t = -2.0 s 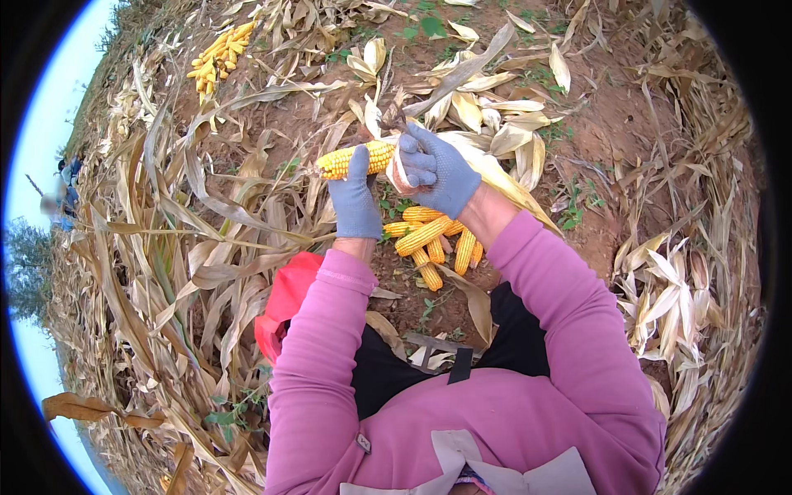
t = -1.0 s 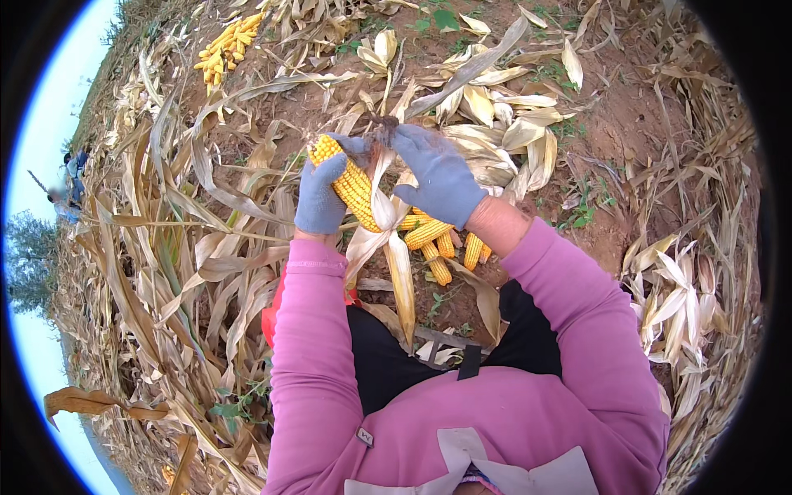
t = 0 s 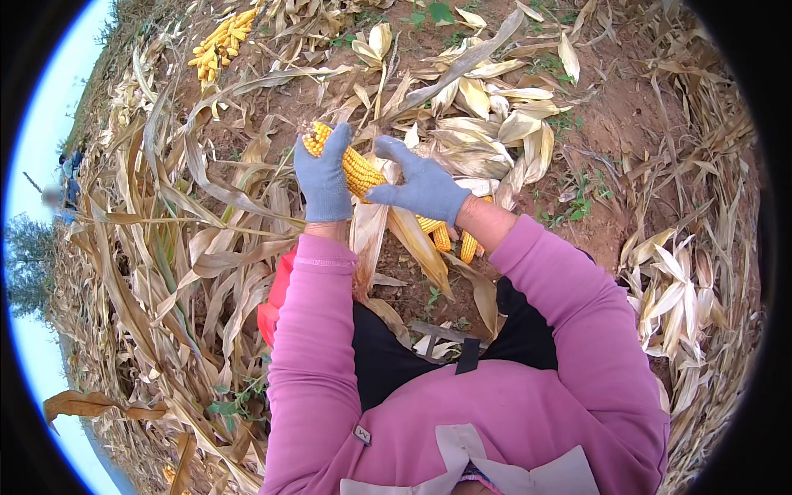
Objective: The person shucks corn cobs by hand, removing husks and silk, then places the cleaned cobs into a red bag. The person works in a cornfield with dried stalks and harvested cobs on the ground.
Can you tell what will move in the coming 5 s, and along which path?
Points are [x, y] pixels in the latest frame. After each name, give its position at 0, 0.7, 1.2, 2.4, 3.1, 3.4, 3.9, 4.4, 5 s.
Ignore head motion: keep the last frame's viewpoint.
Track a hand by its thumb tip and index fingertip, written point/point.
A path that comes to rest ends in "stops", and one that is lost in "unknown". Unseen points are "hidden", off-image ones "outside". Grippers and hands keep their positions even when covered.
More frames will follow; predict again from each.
yellow corn cob: [345, 163] [358, 147] [370, 148] [393, 161] [424, 148] [448, 157] [458, 155] [457, 203] [437, 184]
pale dried corn husk: [390, 229] [397, 250] [401, 258] [479, 181] [448, 71] [466, 54] [474, 41] [515, 55] [469, 148]
left hand: [334, 127]/[328, 127] [366, 137]/[370, 134] [387, 144]/[382, 133] [339, 145]/[362, 147] [432, 176]/[401, 152] [448, 186]/[422, 148] [469, 184]/[439, 159] [468, 209]/[474, 215] [434, 176]/[440, 183]
right hand: [374, 193]/[382, 143] [373, 212]/[369, 192] [374, 214]/[361, 192] [437, 155]/[437, 146] [454, 90]/[433, 85] [461, 85]/[449, 90] [477, 56]/[462, 66] [509, 58]/[489, 61] [497, 105]/[493, 101]

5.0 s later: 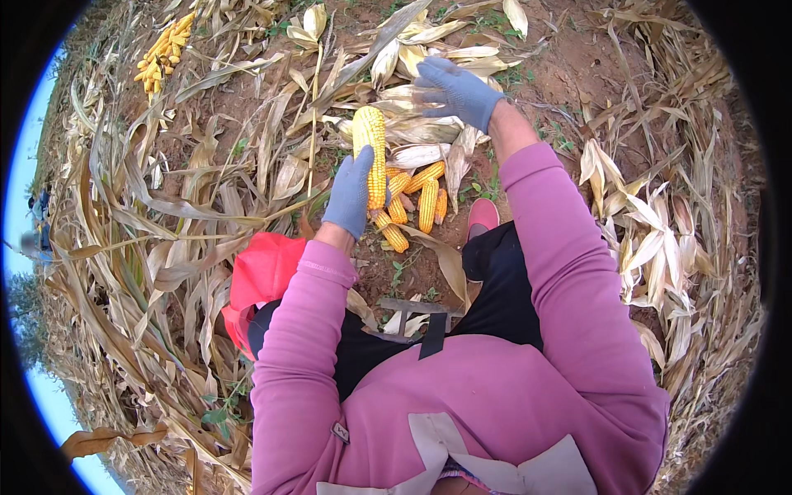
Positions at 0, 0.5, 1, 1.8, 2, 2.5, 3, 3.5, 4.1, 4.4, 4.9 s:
yellow corn cob: [370, 157] [430, 201] [412, 238] stops
large corn ear with whitish husk: [417, 156] [417, 156] [417, 156] [423, 142] [401, 139] [318, 116] [329, 126] [348, 136] [352, 122] [335, 112] [263, 144]
dark brown corn silk clump: hidden hidden [372, 135] [379, 127] [395, 94] [313, 62] [316, 34] [362, 45] [380, 42] [357, 42] [275, 269]
left hand: [365, 149]/[375, 156] [328, 167]/[318, 173] [321, 170]/[315, 168] [318, 170]/[314, 166] [322, 167]/[315, 165] [361, 163]/[316, 119] [340, 135]/[346, 122] [329, 134]/[352, 134] [328, 129]/[333, 115] [355, 129]/[351, 119] [240, 124]/[264, 108]
right hand: [425, 65]/[425, 62] [413, 176]/[435, 161] [424, 174]/[428, 168] [407, 165]/[404, 161] [422, 129]/[425, 123] [362, 70]/[362, 69] [358, 72]/[363, 66] [365, 72]/[357, 76] [375, 88]/[374, 83] [374, 92]/[382, 92] [343, 256]/[323, 252]

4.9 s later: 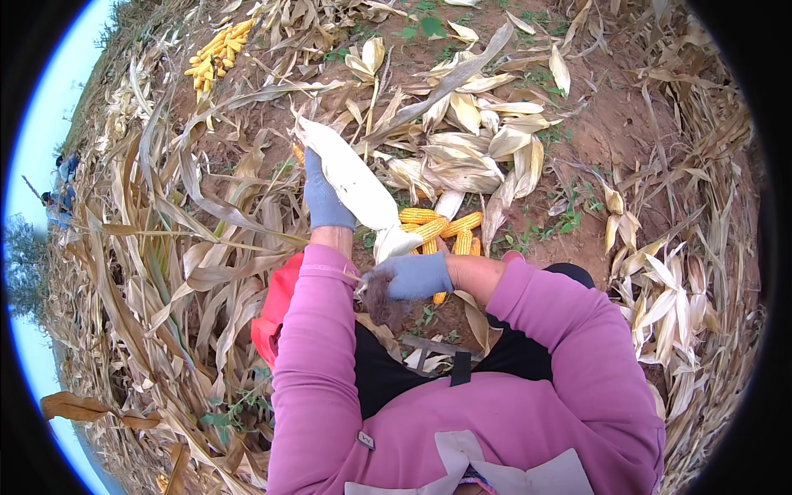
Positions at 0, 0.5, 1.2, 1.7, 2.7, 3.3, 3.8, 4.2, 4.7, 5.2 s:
large corn ear with whitish husk: [340, 176] [361, 175] [408, 198] [418, 221] [374, 220] [397, 225] [403, 218] [421, 166] [380, 180] [303, 182]
dark brown corn silk clump: [381, 297] [420, 160] [454, 151] [480, 152] [409, 258] [442, 216] [443, 216] [485, 157] [485, 165] [468, 178]
left hand: [308, 148]/[330, 137] [384, 167]/[366, 160] [417, 182]/[407, 174] [413, 190]/[419, 180] [343, 169]/[345, 171] [385, 176]/[403, 171] [425, 186]/[430, 174] [434, 177]/[405, 147] [373, 156]/[376, 151] [267, 159]/[273, 155]
right hand: [389, 290]/[369, 284] [416, 180]/[405, 167] [428, 159]/[416, 150] [438, 140]/[401, 151] [382, 238]/[365, 187] [401, 179]/[399, 146] [419, 172]/[403, 158] [459, 121]/[444, 129] [458, 139]/[431, 123] [458, 146]/[439, 141]

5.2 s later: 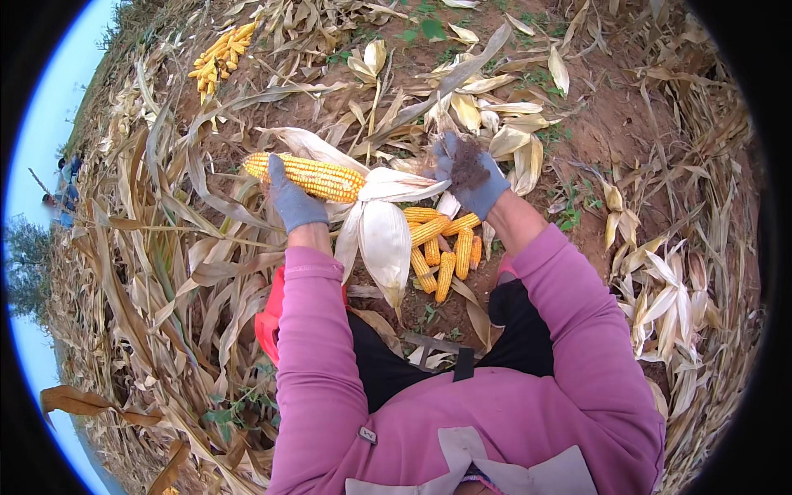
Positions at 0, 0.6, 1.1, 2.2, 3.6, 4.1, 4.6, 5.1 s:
large corn ear with whitish husk: [309, 177] [358, 159] [349, 168] [356, 169] [357, 171] [355, 170] [354, 172] [369, 175]
dark brown corn silk clump: [468, 165] [418, 212] [420, 240] [419, 245] [416, 248] [417, 249] [426, 247] [418, 257]
left hand: [274, 153]/[280, 150] [360, 140]/[346, 131] [329, 144]/[340, 138] [335, 143]/[345, 136] [333, 144]/[345, 138] [331, 145]/[344, 141] [325, 147]/[350, 143] [362, 152]/[371, 149]
right hand: [460, 143]/[442, 138] [390, 196]/[391, 149] [376, 239]/[363, 197] [379, 236]/[372, 218] [381, 239]/[372, 217] [381, 237]/[371, 214] [382, 243]/[366, 218] [376, 249]/[375, 238]

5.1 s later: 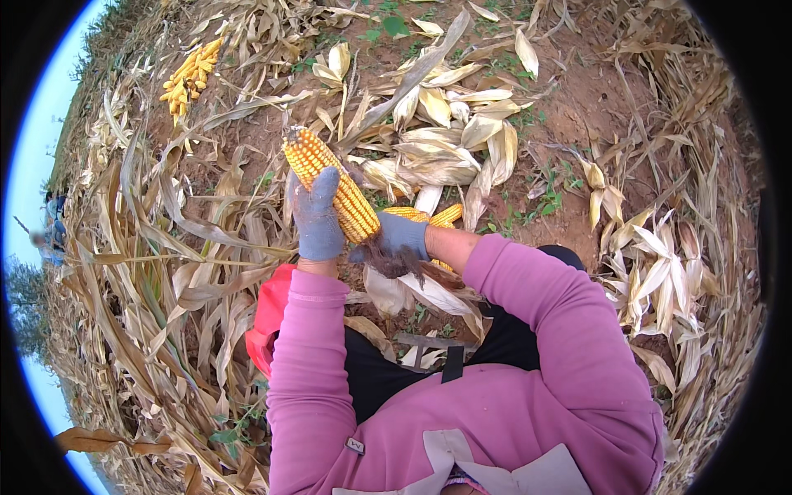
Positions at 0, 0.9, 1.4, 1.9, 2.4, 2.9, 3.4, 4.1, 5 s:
large corn ear with whitish husk: [333, 186] [332, 188] [331, 188] [330, 188] [331, 188] [331, 187] [331, 187] [330, 188] [400, 195]
dark brown corn silk clump: [394, 261] [393, 262] [393, 262] [395, 260] [395, 260] [395, 260] [396, 259] [395, 259] [425, 182]
left hand: [320, 165]/[330, 159] [282, 174]/[322, 155] [276, 175]/[317, 152] [274, 174]/[316, 153] [278, 171]/[317, 152] [277, 171]/[316, 151] [276, 171]/[314, 152] [276, 171]/[315, 150] [387, 208]/[408, 200]
right hand: [350, 259]/[349, 246] [353, 255]/[351, 242] [353, 256]/[352, 244] [354, 256]/[355, 247] [356, 255]/[355, 248] [355, 254]/[356, 249] [358, 257]/[356, 249] [360, 254]/[356, 250] [434, 119]/[413, 104]

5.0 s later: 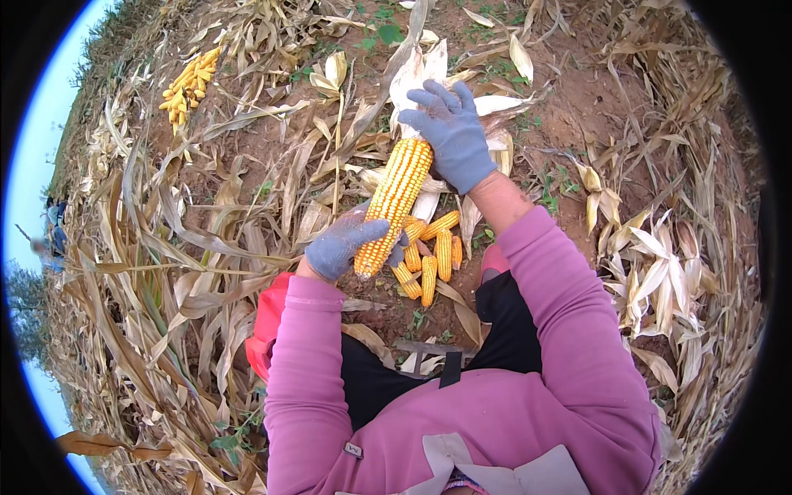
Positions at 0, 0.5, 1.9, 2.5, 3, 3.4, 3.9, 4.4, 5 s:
large corn ear with whitish husk: [394, 204] [371, 183] [362, 181] [418, 182] [425, 186] [425, 188] [457, 177] [473, 159] [456, 195]
dark brown corn silk clump: [419, 191] [434, 148] hidden hidden hidden hidden hidden hidden hidden
left hand: [380, 217]/[402, 209] [386, 195]/[374, 186] [375, 183]/[373, 177] [425, 219]/[401, 198] [425, 223]/[402, 199] [431, 223]/[407, 196] [372, 195]/[365, 191] [352, 198]/[349, 192] [496, 89]/[493, 45]
right hand: [426, 128]/[405, 114] [433, 133]/[423, 122] [427, 123]/[424, 130] [411, 134]/[413, 113] [429, 111]/[420, 121] [430, 110]/[424, 121] [459, 91]/[457, 98] [483, 80]/[482, 84] [413, 119]/[418, 106]

